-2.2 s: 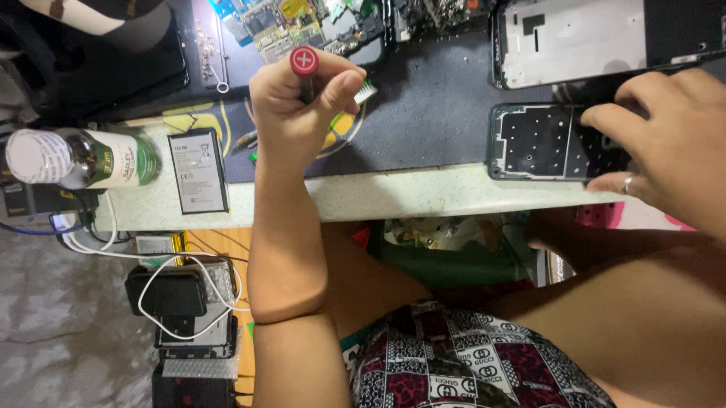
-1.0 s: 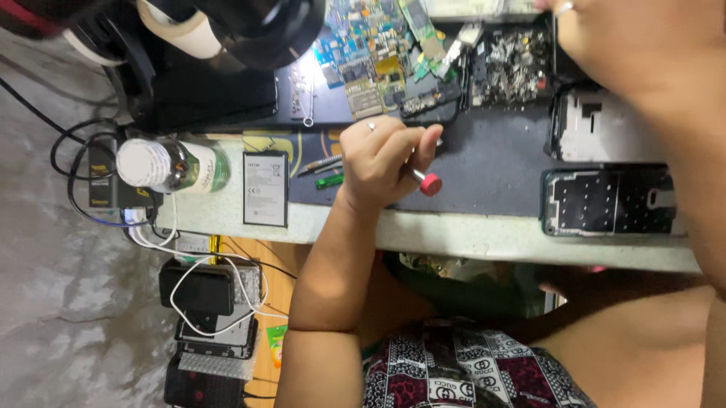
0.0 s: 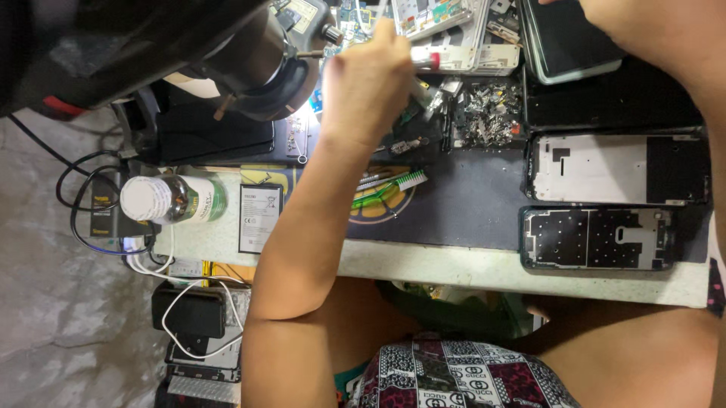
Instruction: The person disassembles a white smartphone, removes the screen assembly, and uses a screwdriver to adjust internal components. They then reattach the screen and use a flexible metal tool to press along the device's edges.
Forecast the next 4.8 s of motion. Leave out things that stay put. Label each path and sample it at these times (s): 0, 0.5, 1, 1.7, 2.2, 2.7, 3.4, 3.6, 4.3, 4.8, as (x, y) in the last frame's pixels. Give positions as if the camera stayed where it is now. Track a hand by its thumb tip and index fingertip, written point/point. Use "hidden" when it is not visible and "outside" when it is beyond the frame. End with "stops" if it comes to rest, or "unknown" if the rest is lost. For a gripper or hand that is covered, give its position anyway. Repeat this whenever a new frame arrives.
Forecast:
red-capped precision screwdriver: (413, 60) (440, 51) (457, 68) (387, 291) (396, 303) (391, 256) (380, 237) (384, 234) (383, 226) (389, 233)
white smartphone frame with screen assembly: (433, 14) (439, 11) (460, 13) (423, 167) (443, 190) (463, 221) (491, 216) (485, 213) stops
left hand: (391, 63)/(393, 62) (420, 41)/(420, 38) (432, 40)/(432, 42) (384, 243)/(390, 229) (392, 258)/(398, 248) (386, 226)/(394, 214) (383, 215)/(387, 203) (382, 216)/(395, 203) (376, 212)/(391, 200) (382, 208)/(391, 200)
right hand: (575, 2)/(558, 9) (575, 6)/(558, 13) (576, 8)/(558, 16) (545, 54)/(534, 51) unknown

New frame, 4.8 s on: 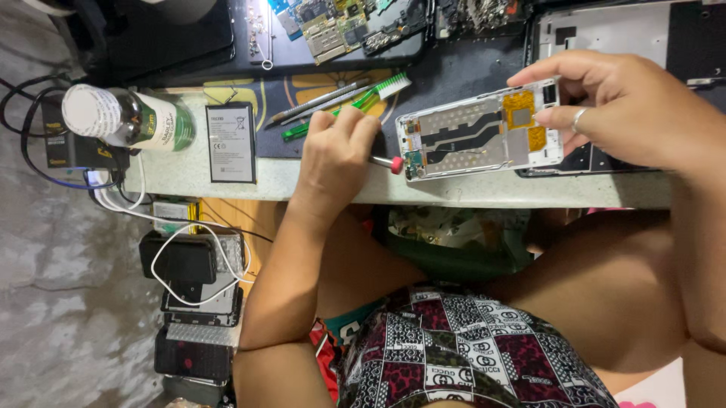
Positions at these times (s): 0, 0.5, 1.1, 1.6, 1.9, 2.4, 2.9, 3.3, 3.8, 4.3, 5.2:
red-capped precision screwdriver: (375, 160) (466, 21) (445, 15) (332, 124) (324, 114) (291, 158) (351, 136) (364, 148) (385, 157) (490, 21) (466, 45)
white smartphone frame with screen assembly: (480, 133) (479, 130) (477, 130) (492, 129) (490, 128) (508, 122) (521, 117) (526, 114) (530, 120) (509, 135) (473, 127)
left hand: (367, 131)/(376, 120) (441, 7)/(446, 3) (428, 9)/outside (329, 117)/(337, 103) (318, 103)/(326, 93) (302, 149)/(307, 136) (354, 135)/(350, 130) (368, 145)/(366, 143) (377, 140)/(375, 140) (463, 23)/(474, 21) (461, 26)/(466, 7)
right hand: (540, 118)/(515, 86) (535, 118)/(513, 85) (535, 118)/(510, 87) (550, 110)/(528, 80) (549, 109)/(526, 79) (576, 95)/(546, 68) (586, 91)/(559, 65) (593, 85)/(565, 59) (602, 94)/(570, 63) (571, 112)/(539, 85) (528, 103)/(504, 76)

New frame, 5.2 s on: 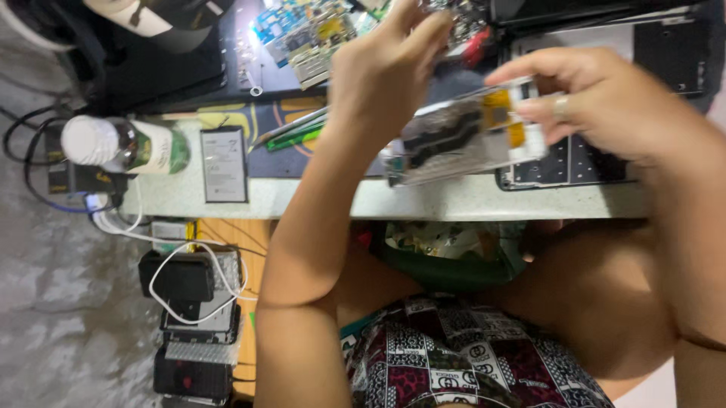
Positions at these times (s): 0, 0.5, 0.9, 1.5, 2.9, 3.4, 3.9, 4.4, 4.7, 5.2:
red-capped precision screwdriver: (451, 54) (275, 187) (268, 189) (303, 165) (366, 171) (304, 156) (306, 147) (305, 112) stops
white smartphone frame with screen assembly: (463, 134) (406, 149) (407, 151) (420, 147) (428, 145) (428, 148) (429, 151) (423, 156) stops
left hand: (446, 37)/(449, 19) (281, 158)/(294, 150) (248, 183)/(301, 150) (329, 144)/(291, 124) (376, 170)/(363, 191) (317, 154)/(294, 159) (309, 150)/(280, 146) (300, 121)/(298, 120) (305, 133)/(304, 126) (290, 125)/(282, 125)
right hand: (515, 108)/(491, 83) (453, 127)/(453, 85) (446, 190)/(426, 133) (450, 189)/(443, 134) (460, 187)/(449, 132) (467, 190)/(454, 136) (462, 189)/(463, 145) (455, 192)/(450, 141) (447, 194)/(442, 143) (465, 147)/(498, 152)

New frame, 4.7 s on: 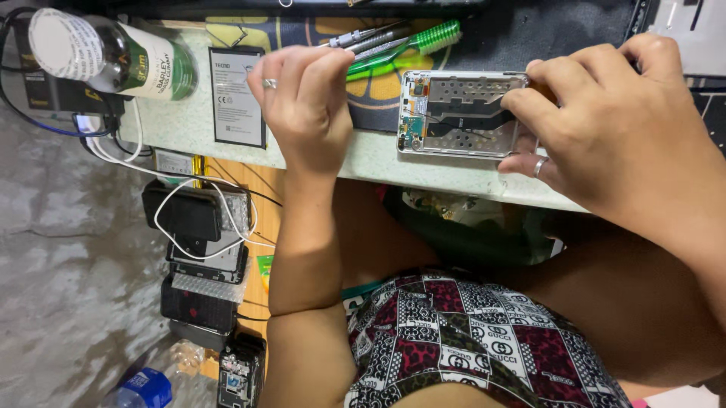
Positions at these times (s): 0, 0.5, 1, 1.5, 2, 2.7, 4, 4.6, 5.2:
slim metal blade tool: (361, 46) (361, 46) (361, 46) (361, 46) (361, 46) (360, 32) (367, 189) (393, 169) (392, 177)
left hand: (343, 65)/(345, 54) (327, 51)/(318, 49) (264, 70)/(251, 65) (323, 71)/(335, 52) (337, 54)/(343, 44) (328, 75)/(338, 36) (388, 149)/(395, 133) (413, 138)/(418, 125) (417, 136)/(419, 127)
right hand: (510, 164)/(519, 98) (546, 107)/(590, 119) (517, 113)/(526, 94) (499, 133)/(509, 105) (501, 152)/(503, 113) (499, 155)/(492, 107) (503, 155)/(482, 102) (499, 159)/(487, 105) (471, 168)/(456, 98)

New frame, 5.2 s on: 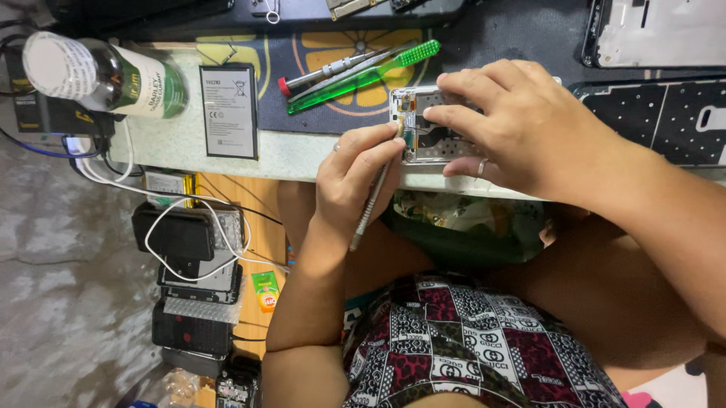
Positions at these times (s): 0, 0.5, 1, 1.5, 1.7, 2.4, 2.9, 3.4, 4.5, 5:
slim metal blade tool: (375, 189) (381, 180) (374, 172) (379, 178) (378, 177) (387, 178) (380, 170) (389, 175) (385, 180) (378, 173)
left hand: (398, 148)/(398, 140) (403, 139)/(397, 132) (400, 139)/(395, 132) (402, 138)/(400, 127) (403, 138)/(399, 128) (401, 145)/(409, 130) (411, 135)/(401, 124) (416, 136)/(404, 125) (406, 137)/(399, 132) (396, 127)/(389, 121)
right hand: (451, 177)/(433, 111) (450, 176)/(432, 115) (453, 176)/(433, 115) (454, 173)/(434, 114) (454, 174)/(434, 116) (455, 172)/(434, 116) (455, 172)/(436, 115) (453, 172)/(436, 115) (452, 174)/(419, 96) (454, 173)/(426, 98)

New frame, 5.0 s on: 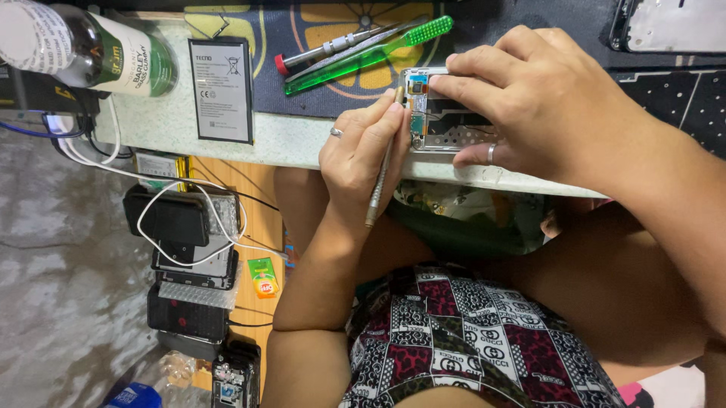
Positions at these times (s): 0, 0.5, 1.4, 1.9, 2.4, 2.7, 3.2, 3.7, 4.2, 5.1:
slim metal blade tool: (385, 160) (380, 155) (385, 167) (387, 177) (395, 180) (397, 179) (400, 176) (397, 175) (386, 168) (369, 184)
left hand: (406, 109)/(398, 103) (401, 111)/(391, 106) (412, 123)/(404, 121) (414, 128)/(405, 126) (420, 129)/(412, 127) (423, 131)/(415, 132) (423, 136)/(420, 127) (424, 130)/(416, 127) (414, 124)/(405, 120) (406, 135)/(387, 138)
right hand: (466, 161)/(439, 78) (466, 159)/(440, 80) (468, 160)/(439, 81) (468, 158)/(441, 81) (467, 157)/(440, 82) (467, 159)/(440, 82) (466, 157)/(441, 82) (468, 154)/(441, 80) (470, 153)/(440, 78) (458, 155)/(458, 76)

